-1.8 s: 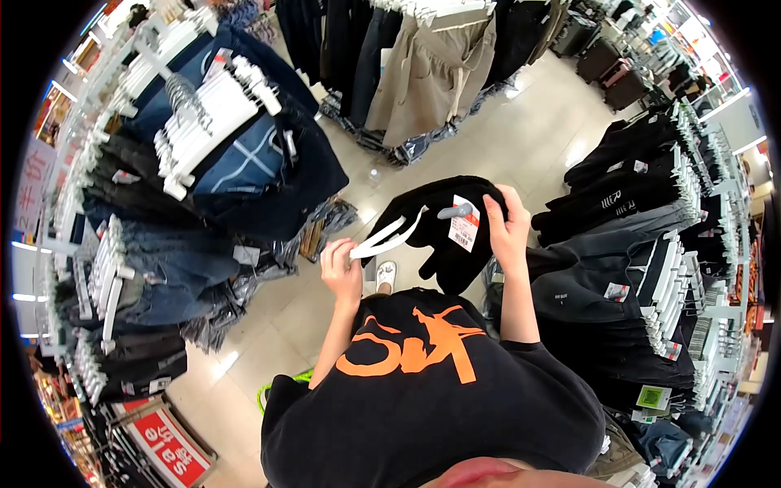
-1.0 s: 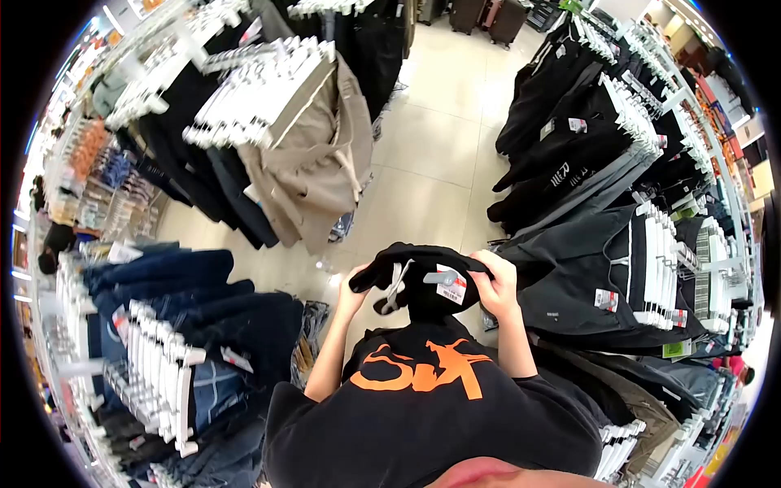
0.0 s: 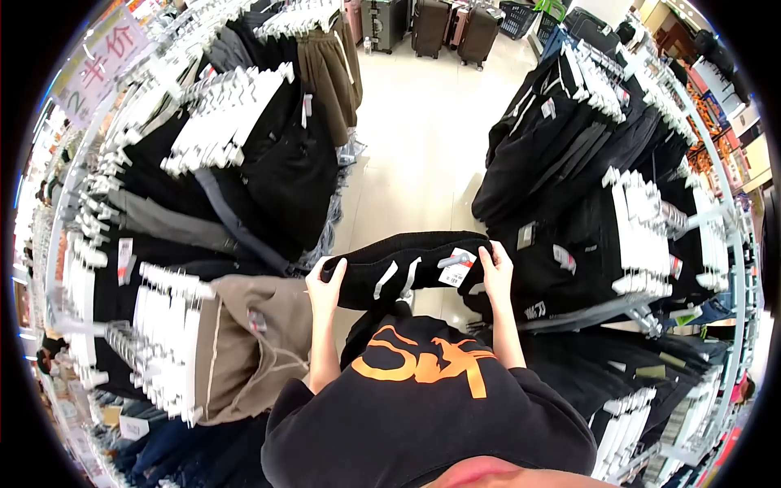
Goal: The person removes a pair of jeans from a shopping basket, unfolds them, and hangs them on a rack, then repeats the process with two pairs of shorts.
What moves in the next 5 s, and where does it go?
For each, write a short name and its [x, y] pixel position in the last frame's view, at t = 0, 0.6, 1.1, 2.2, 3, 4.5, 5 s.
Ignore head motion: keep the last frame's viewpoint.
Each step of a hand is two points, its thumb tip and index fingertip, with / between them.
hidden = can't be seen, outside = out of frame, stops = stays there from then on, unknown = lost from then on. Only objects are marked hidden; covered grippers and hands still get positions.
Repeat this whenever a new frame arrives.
black shorts with white drawstring: [410, 264] [431, 142] [432, 107] [346, 29] [346, 28] [356, 19] [356, 17]
left hand: [343, 260]/[339, 262] [383, 150]/[375, 154] [389, 111]/[390, 114] [321, 44]/[317, 42] [326, 39]/[320, 40] [344, 30]/[341, 29] [346, 26]/[342, 24]
right hand: [481, 248]/[482, 243] [482, 128]/[479, 127] [460, 91]/[463, 99] [356, 12]/[354, 12] [346, 16]/[342, 16] [352, 10]/[351, 10] [352, 11]/[352, 11]

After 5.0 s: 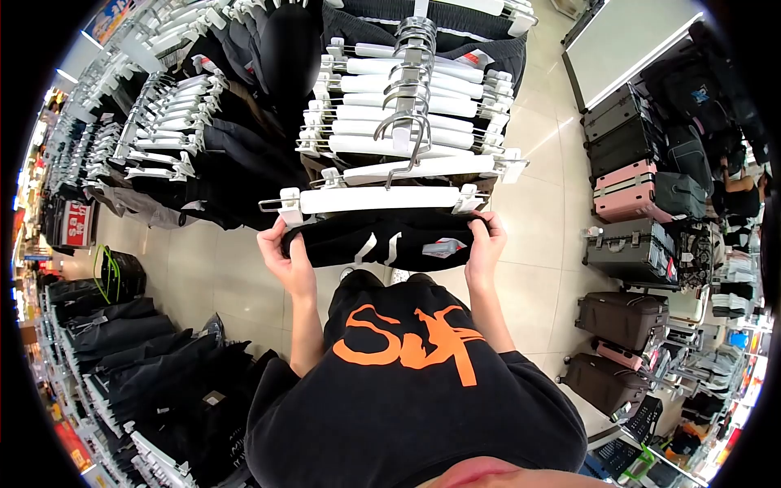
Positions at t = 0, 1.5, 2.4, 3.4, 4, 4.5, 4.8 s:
black shorts with white drawstring: [384, 240] [412, 242] [395, 226] [394, 226] [318, 221] [294, 228] [290, 226]
white clip hanger: [381, 199] [411, 206] [400, 185] [400, 185] [407, 187] [384, 189] [370, 185]
left hand: [295, 231]/[286, 225] [326, 213]/[320, 210] [300, 202]/[301, 194] [305, 208]/[308, 205] [296, 221]/[296, 212] [267, 219]/[266, 212] [265, 212]/[263, 206]
right hand: [473, 220]/[472, 220] [494, 253]/[516, 214] [492, 217]/[497, 215] [493, 226]/[496, 224] [320, 194]/[321, 164] [288, 205]/[309, 180] [271, 204]/[295, 179]

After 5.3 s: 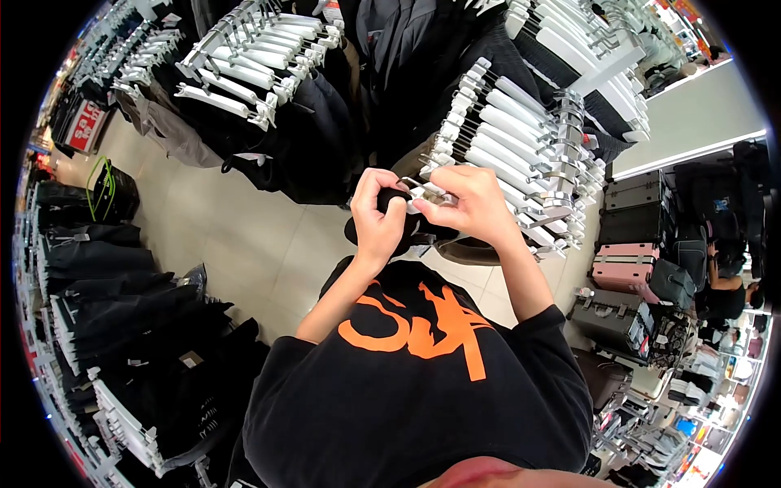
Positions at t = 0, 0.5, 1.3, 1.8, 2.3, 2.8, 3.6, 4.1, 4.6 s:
black shorts with white drawstring: [415, 228] [425, 228] [422, 236] [441, 246] [439, 247] [462, 269] [465, 266] [453, 245] [470, 240]
white clip hanger: [480, 215] [477, 220] [483, 220] [479, 223] [503, 243] [522, 255] [525, 256] [507, 229] [507, 229]
left hand: [396, 196]/[395, 189] [392, 194]/[394, 186] [393, 182]/[398, 178] [398, 189]/[395, 172] [548, 308]/[560, 285] [563, 306]/[559, 275] [559, 308]/[558, 277] [500, 283]/[517, 273] [284, 349]/[287, 350]
right hand: [421, 204]/[450, 192] [442, 252]/[452, 250] [475, 262]/[483, 255] [531, 276]/[537, 266] [530, 300]/[538, 300] [547, 302]/[553, 300] [548, 305]/[561, 301] [522, 286]/[541, 282] [436, 290]/[437, 283]

